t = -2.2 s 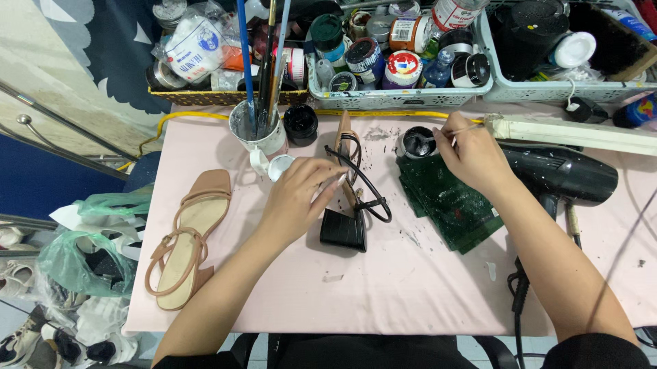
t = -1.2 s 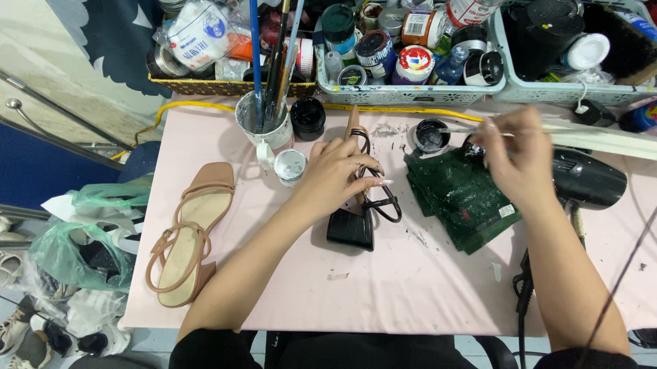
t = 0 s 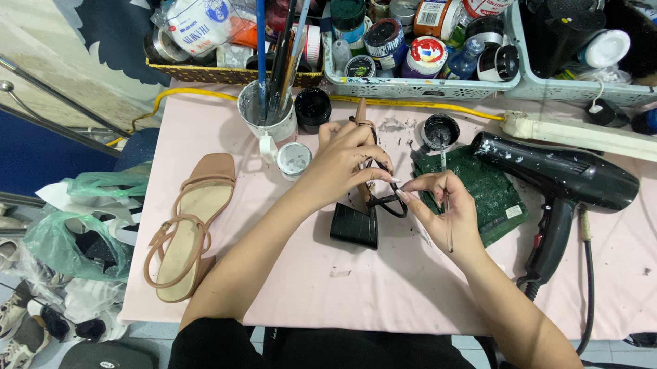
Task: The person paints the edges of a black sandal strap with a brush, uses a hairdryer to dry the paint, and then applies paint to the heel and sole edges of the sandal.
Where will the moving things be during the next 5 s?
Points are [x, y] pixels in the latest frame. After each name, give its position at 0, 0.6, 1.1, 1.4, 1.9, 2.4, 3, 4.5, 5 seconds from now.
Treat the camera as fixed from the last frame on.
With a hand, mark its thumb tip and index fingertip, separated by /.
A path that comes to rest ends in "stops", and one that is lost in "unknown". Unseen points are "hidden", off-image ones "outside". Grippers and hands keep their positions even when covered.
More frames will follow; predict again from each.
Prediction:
thin clear-handled paintbrush: [447, 197] [446, 203] [447, 203] [471, 174] [510, 184] [519, 181] [484, 202] [505, 197] [496, 172]
left hand: [389, 184]/[384, 170] [388, 187]/[382, 169] [384, 176]/[380, 161] [395, 168]/[390, 151] [408, 171]/[409, 152] [422, 159]/[423, 140] [419, 136]/[424, 134] [415, 134]/[421, 133] [411, 134]/[417, 135]
right hand: [405, 196]/[438, 196] [405, 204]/[436, 203] [403, 207]/[440, 206] [437, 185]/[442, 193] [525, 196]/[532, 193] [475, 176]/[486, 177] [450, 190]/[464, 180] [470, 178]/[473, 179] [465, 156]/[475, 165]

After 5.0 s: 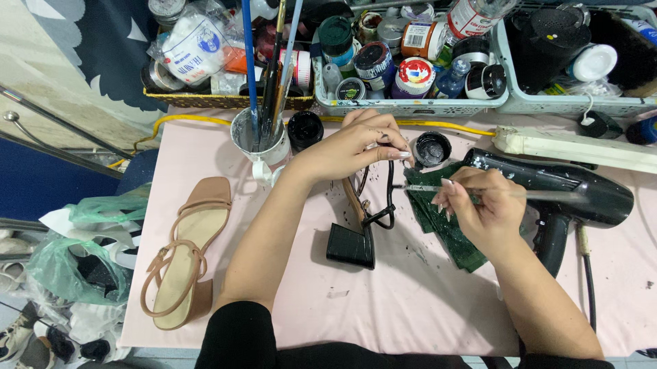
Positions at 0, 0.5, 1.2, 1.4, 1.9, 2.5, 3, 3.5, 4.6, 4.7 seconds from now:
thin clear-handled paintbrush: [485, 192] [470, 236] [461, 271] [455, 272] [452, 272] [539, 260] [460, 295] stops
black paint-spattered hairdryer: [556, 190] [556, 190] [556, 190] [556, 190] [556, 190] [556, 190] [556, 190] [561, 193] [556, 231] [556, 239]
left hand: [398, 158]/[405, 157] [397, 159]/[402, 156] [394, 155]/[399, 150] [393, 155]/[399, 151] [395, 154]/[398, 151] [391, 158]/[395, 151] [393, 151]/[394, 147] [400, 159]/[386, 152] [413, 167]/[395, 152] [412, 167]/[394, 151]
right hand: [450, 179]/[462, 188] [452, 200]/[459, 226] [435, 231]/[458, 249] [431, 229]/[454, 247] [418, 248]/[449, 252] [496, 227]/[492, 227] [519, 236]/[540, 230] [547, 243]/[559, 234] [557, 275]/[583, 249] [563, 279]/[589, 254]

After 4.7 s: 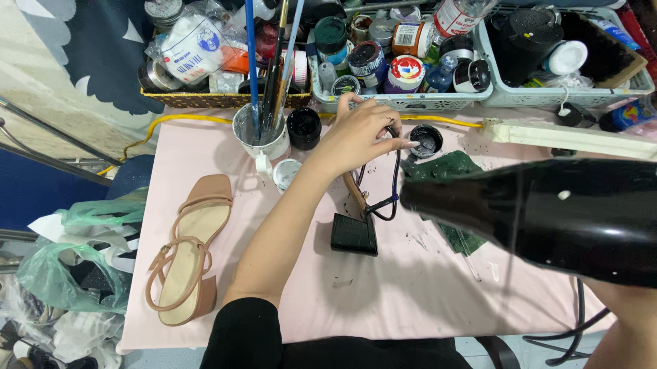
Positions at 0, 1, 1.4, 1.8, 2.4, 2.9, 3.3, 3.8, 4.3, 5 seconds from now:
black block-heel sandal: [357, 197] [359, 197] [359, 196] [358, 196] [355, 195] [358, 196] [355, 194] [357, 196] [359, 192] [349, 175]
black paint-spattered hairdryer: [544, 215] [532, 215] [542, 205] [542, 216] [543, 204] [548, 213] [554, 176] [528, 183] stops
left hand: [411, 151]/[393, 137] [407, 148]/[392, 138] [404, 145]/[389, 135] [404, 145]/[389, 135] [405, 141]/[393, 135] [402, 141]/[387, 138] [382, 146]/[373, 141] [376, 151]/[370, 147] [363, 224]/[339, 205] [362, 234]/[341, 200]
right hand: [552, 251]/[574, 225] [554, 245]/[576, 224] [554, 240]/[575, 220] [559, 238]/[579, 220] [560, 236]/[580, 221] [560, 232]/[581, 220] [538, 227]/[553, 221] [520, 213]/[540, 195] [426, 175]/[421, 161] [370, 149]/[367, 142]

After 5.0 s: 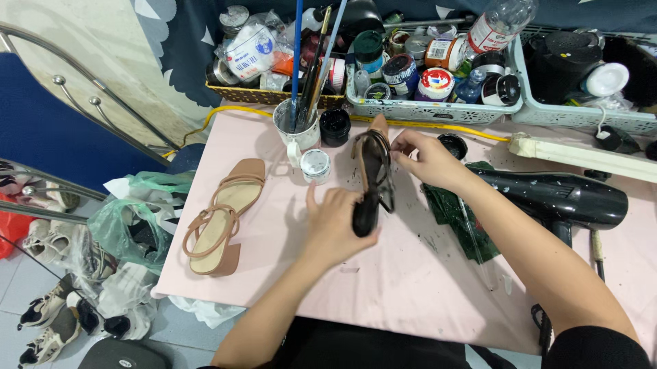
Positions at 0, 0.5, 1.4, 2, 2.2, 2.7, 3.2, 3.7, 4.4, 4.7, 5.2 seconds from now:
black block-heel sandal: [373, 176] [362, 200] [369, 186] [417, 196] [420, 204] [431, 215] [418, 200] [410, 204] [419, 206] [415, 209] [410, 204]
left hand: [378, 232]/[362, 198] [332, 214]/[329, 198] [356, 194]/[352, 150] [385, 121]/[397, 118] [391, 127]/[403, 129] [389, 156]/[395, 154] [374, 169]/[368, 149] [374, 183]/[390, 181] [382, 193]/[355, 152] [375, 186]/[353, 149] [378, 188]/[351, 146]
right hand: [396, 157]/[394, 151] [423, 173]/[422, 159] [430, 166]/[440, 131] [428, 218]/[414, 196] [431, 216]/[418, 201] [441, 217]/[413, 218] [421, 216]/[421, 198] [421, 224]/[404, 210] [449, 226]/[398, 209] [402, 207]/[403, 220] [446, 228]/[389, 202]

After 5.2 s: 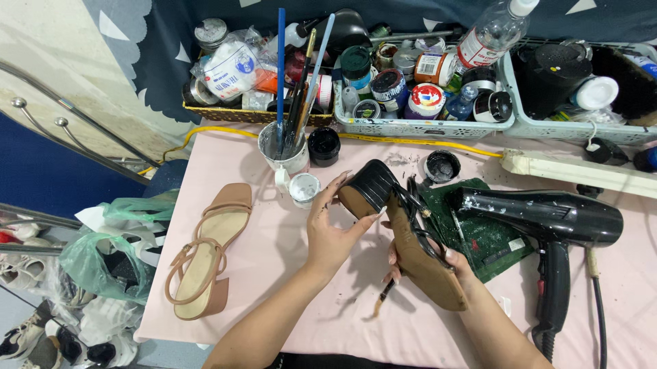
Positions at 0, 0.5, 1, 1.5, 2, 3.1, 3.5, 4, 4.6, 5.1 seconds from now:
black block-heel sandal: [409, 232] [417, 236] [391, 227] [382, 221] [379, 220] [380, 227] stops
thin clear-handled paintbrush: [459, 231] [459, 231] [459, 231] [468, 250] [511, 209] [493, 182] [483, 178] [526, 192] [501, 238] [497, 251]
left hand: [375, 215]/[344, 173] [375, 219]/[358, 181] [355, 191]/[393, 186] [352, 191]/[379, 188] [352, 191]/[363, 185] [378, 210]/[376, 195] [382, 211]/[382, 200] [371, 203]/[375, 195] [373, 206]/[374, 197] [377, 208]/[375, 206]
right hand: [447, 258]/[386, 226] [459, 266]/[393, 227] [413, 250]/[402, 234] [468, 263]/[481, 257] [513, 231]/[524, 212] [481, 174]/[489, 178] [466, 170]/[471, 172] [501, 171]/[500, 170] [479, 226]/[492, 227] [472, 227]/[489, 234]

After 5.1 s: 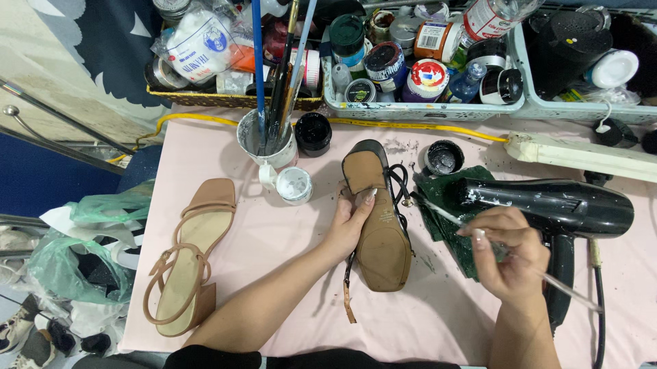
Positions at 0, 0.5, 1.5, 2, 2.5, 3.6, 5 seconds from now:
thin clear-handled paintbrush: [501, 249] [465, 251] [486, 224] [446, 214] [449, 219] [463, 197] [550, 196]
left hand: [369, 198]/[367, 195] [372, 196]/[362, 182] [369, 195]/[371, 193] [372, 197]/[374, 190] [371, 196]/[373, 190] [370, 194]/[365, 180] [365, 192]/[368, 186]
right hand: [476, 226]/[495, 235] [442, 233]/[454, 233] [456, 209]/[469, 203] [419, 206]/[429, 197] [422, 210]/[430, 200] [429, 182]/[446, 184] [518, 167]/[530, 183]

